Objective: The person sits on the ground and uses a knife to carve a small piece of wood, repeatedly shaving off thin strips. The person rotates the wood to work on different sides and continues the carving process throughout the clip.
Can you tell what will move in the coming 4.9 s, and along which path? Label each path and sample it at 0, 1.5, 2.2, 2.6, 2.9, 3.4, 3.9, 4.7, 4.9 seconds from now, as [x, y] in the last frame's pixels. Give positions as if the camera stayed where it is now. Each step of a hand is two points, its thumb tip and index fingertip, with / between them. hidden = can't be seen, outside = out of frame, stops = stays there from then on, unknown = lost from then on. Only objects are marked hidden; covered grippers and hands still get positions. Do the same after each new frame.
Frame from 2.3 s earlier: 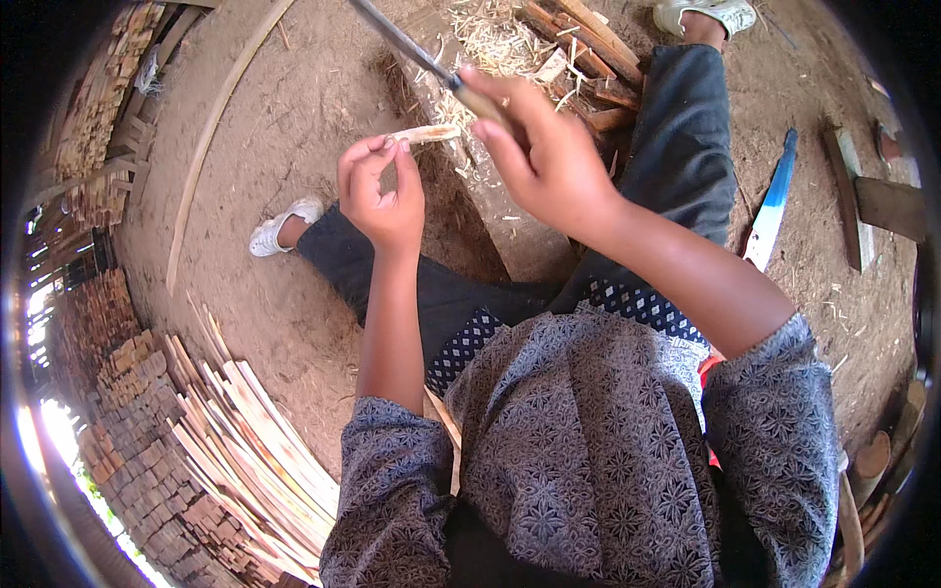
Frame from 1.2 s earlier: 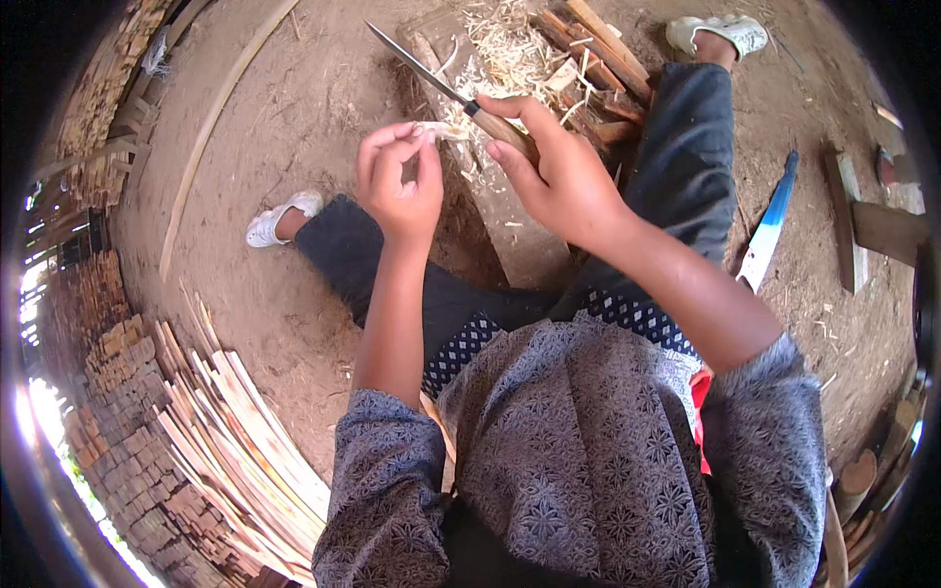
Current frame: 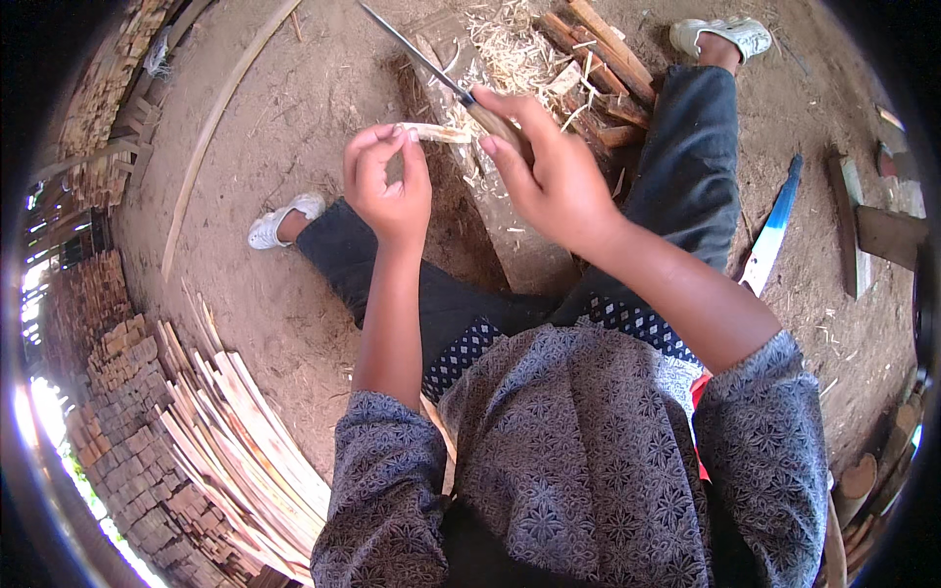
wooden-handled carving knife: [456, 90] [498, 94] [496, 143] [495, 139] [525, 148] [501, 150] [471, 123] [474, 113] [490, 135]
left hand: [411, 132]/[402, 133] [419, 141]/[410, 142] [422, 145]/[414, 144] [418, 139]/[410, 137] [417, 141]/[410, 139] [401, 163]/[395, 160] [415, 141]/[407, 141] [411, 137]/[403, 137] [412, 130]/[406, 125]
right hand: [493, 152]/[486, 114] [516, 137]/[517, 104] [511, 165]/[505, 134] [508, 155]/[501, 135] [533, 163]/[526, 142] [513, 167]/[507, 145] [503, 152]/[497, 125] [505, 146]/[499, 119] [523, 156]/[522, 132]

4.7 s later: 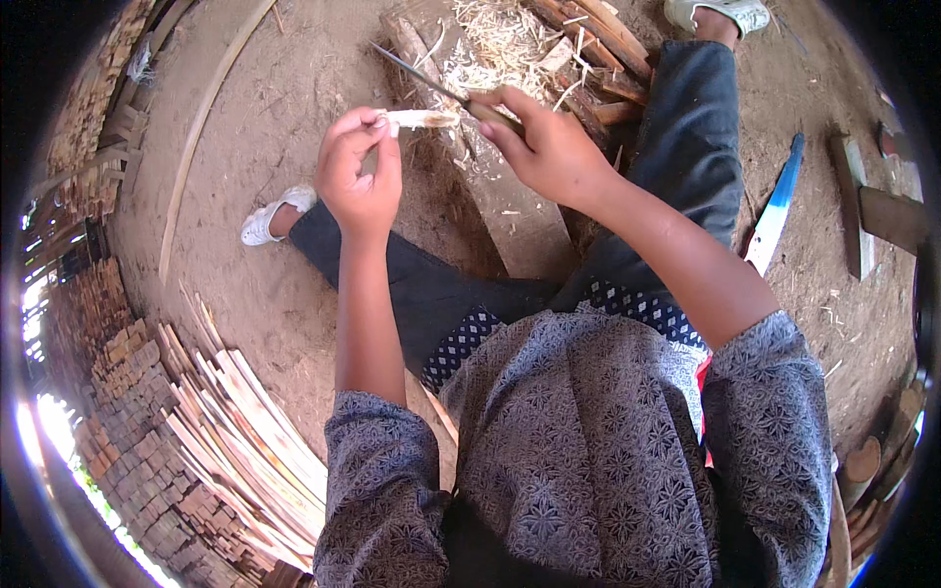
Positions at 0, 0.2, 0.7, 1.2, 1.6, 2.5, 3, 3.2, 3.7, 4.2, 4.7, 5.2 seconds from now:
wooden-handled carving knife: [456, 97] [475, 118] [480, 121] [473, 116] [508, 115] [428, 92] [450, 37] [475, 69] [481, 121] [450, 100] [442, 102] [462, 128]
small pale wood stick: [418, 119] [424, 111] [419, 113] [421, 115] [421, 113] [407, 120] [409, 115] [412, 111] [417, 114] [413, 127] [433, 151] [431, 150]
left hand: [391, 127]/[382, 128] [392, 120]/[384, 115] [386, 125]/[375, 118] [389, 131]/[379, 126] [387, 123]/[375, 118] [377, 123]/[367, 122] [373, 117]/[358, 115] [374, 113]/[360, 111] [383, 117]/[372, 116] [385, 132]/[366, 127] [417, 184]/[406, 184] [417, 179]/[405, 177]
right hand: [490, 129]/[482, 102] [511, 139]/[509, 113] [495, 129]/[494, 107] [495, 140]/[498, 119] [515, 130]/[510, 109] [466, 124]/[460, 93] [480, 84]/[478, 52] [495, 112]/[491, 76] [499, 129]/[486, 102] [481, 122]/[475, 102] [487, 137]/[467, 106] [515, 154]/[501, 128]

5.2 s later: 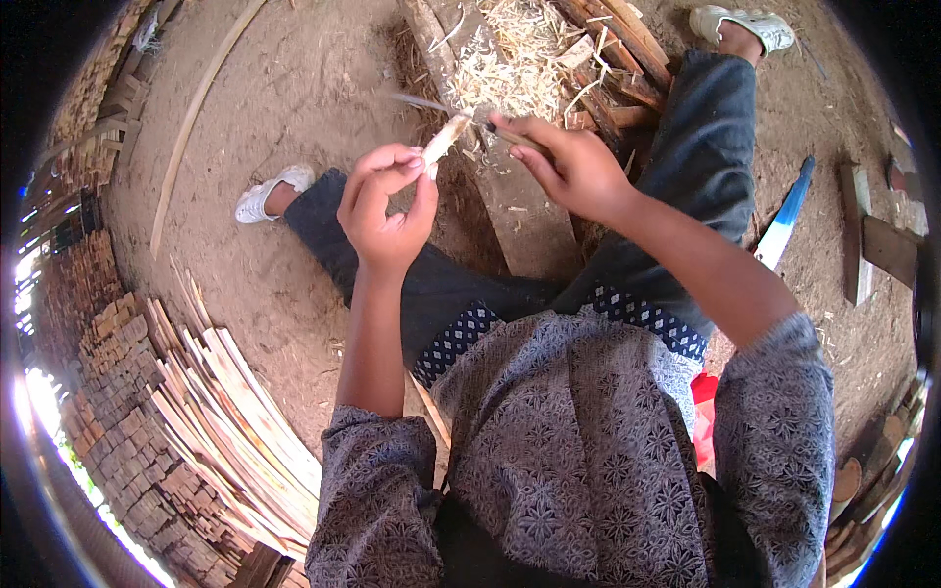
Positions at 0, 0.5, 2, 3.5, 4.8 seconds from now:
wooden-handled carving knife: [473, 119] [500, 97] [469, 50] [522, 117] [485, 78]
small pale wood stick: [443, 140] [448, 138] [436, 127] [438, 112] [432, 121]
left hand: [424, 170]/[413, 167] [424, 175]/[419, 175] [397, 159]/[395, 152] [405, 127]/[398, 119] [405, 140]/[395, 134]
right hand: [526, 150]/[514, 122] [529, 127]/[514, 91] [508, 105]/[487, 53] [537, 120]/[531, 102] [511, 112]/[506, 89]

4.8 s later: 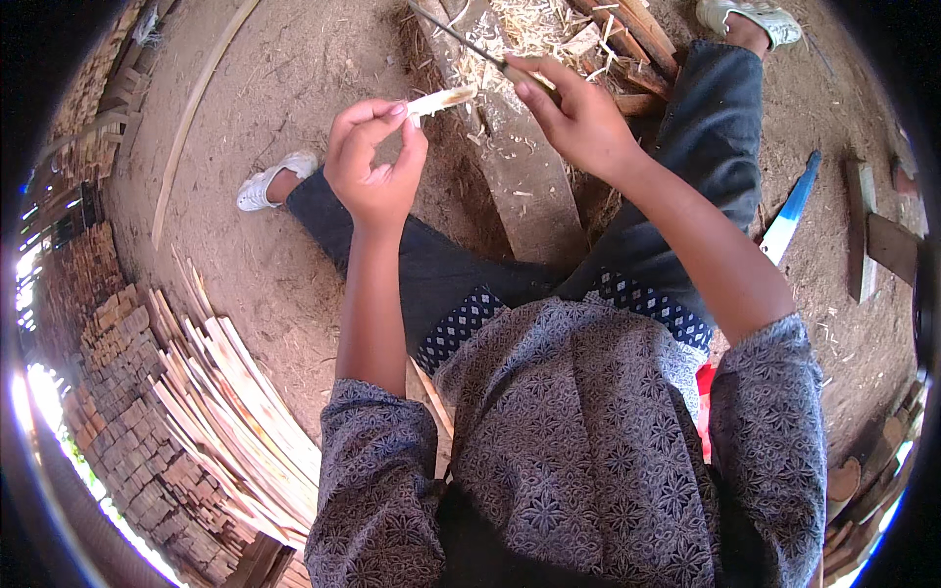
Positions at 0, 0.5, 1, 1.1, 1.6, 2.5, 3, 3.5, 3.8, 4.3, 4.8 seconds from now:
wooden-handled carving knife: [493, 60] [474, 63] [500, 97] [455, 74] [482, 94] [511, 111] [501, 77] [477, 47] [495, 57] [467, 14] [499, 89]
small pale wood stick: [438, 101] [438, 103] [435, 107] [438, 102] [444, 114] [461, 140] [444, 118] [433, 115] [430, 92] [427, 72] [438, 64]
left hand: [411, 120]/[401, 113] [404, 122]/[394, 113] [410, 120]/[399, 116] [411, 120]/[399, 116] [426, 142]/[415, 142] [455, 187]/[445, 189] [432, 152]/[420, 155] [422, 131]/[411, 128] [401, 99]/[391, 89] [388, 60]/[380, 45] [400, 54]/[394, 36]
right hand: [519, 94]/[513, 71] [515, 112]/[502, 81] [520, 107]/[503, 80] [495, 111]/[472, 72] [528, 122]/[510, 91] [536, 126]/[521, 103] [523, 91]/[515, 76] [516, 87]/[504, 66] [516, 75]/[517, 73] [497, 74]/[486, 38] [510, 90]/[500, 75]

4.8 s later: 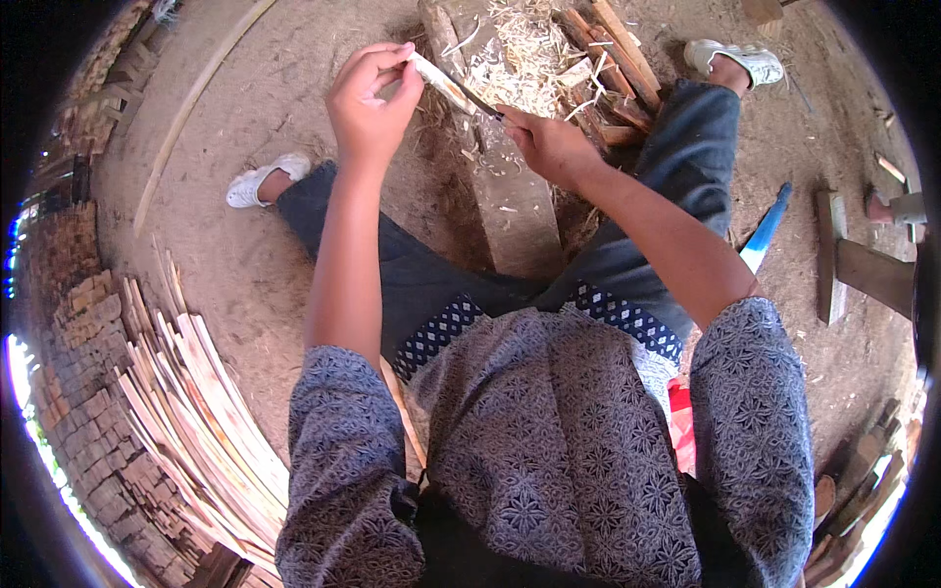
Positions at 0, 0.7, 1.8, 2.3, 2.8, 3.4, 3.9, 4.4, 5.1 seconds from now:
wooden-handled carving knife: [491, 112] [486, 117] [488, 117] [470, 98] [481, 51] [515, 92] [506, 129] [488, 93] [498, 118]
left hand: [409, 69]/[407, 52] [408, 71]/[400, 58] [418, 77]/[412, 61] [408, 87]/[400, 75] [407, 78]/[399, 63] [428, 74]/[421, 60] [432, 76]/[427, 57] [425, 76]/[416, 63] [420, 75]/[409, 62]
right hand: [501, 113]/[493, 99] [505, 133]/[495, 111] [505, 131]/[494, 109] [494, 129]/[480, 101] [485, 111]/[481, 86] [529, 118]/[520, 92] [518, 141]/[509, 112] [505, 113]/[494, 88] [515, 147]/[505, 119]

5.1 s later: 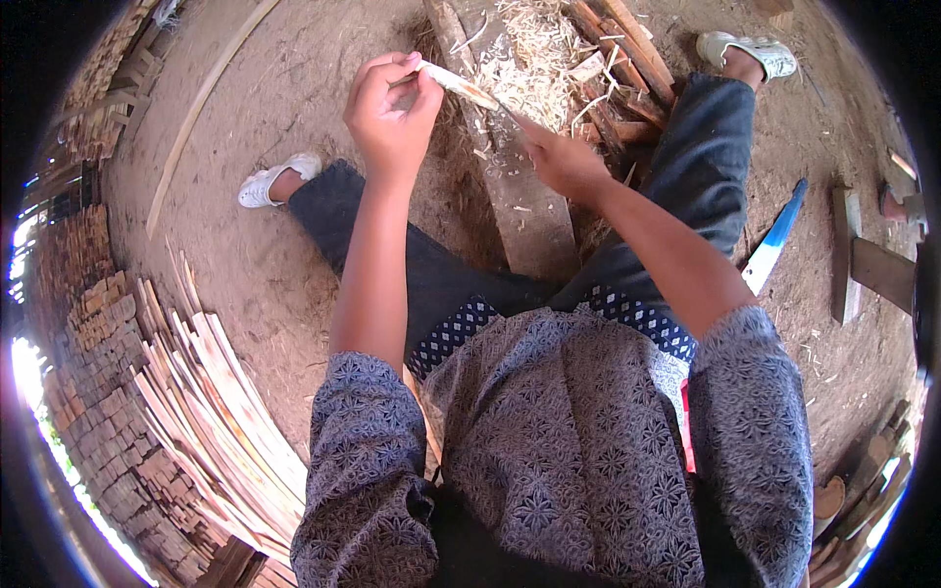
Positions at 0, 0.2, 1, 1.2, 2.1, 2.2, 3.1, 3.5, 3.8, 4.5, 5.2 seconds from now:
wooden-handled carving knife: [510, 116] [491, 77] [525, 147] [532, 147] [538, 127] [534, 113] [530, 111] [511, 98] [537, 122] [546, 118] [530, 127]
small pale wood stick: [457, 84] [448, 88] [468, 148] [475, 143] [481, 138] [485, 141] [487, 136] [481, 130] [487, 137] [486, 131] [478, 138]
left hand: [428, 76]/[417, 64] [423, 75]/[411, 63] [457, 198]/[459, 189] [497, 207]/[501, 204] [546, 196]/[543, 198] [551, 192]/[548, 194] [570, 198]/[556, 193] [565, 196]/[550, 189] [566, 203]/[554, 196] [560, 202]/[549, 200] [559, 214]/[542, 208]
right hand: [528, 146]/[518, 117] [516, 110]/[506, 74] [546, 168]/[528, 146] [549, 163]/[543, 148] [548, 131]/[563, 125] [538, 115]/[554, 111] [531, 115]/[560, 105] [514, 102]/[545, 102] [533, 123]/[576, 132] [546, 122]/[577, 133] [525, 123]/[562, 138]

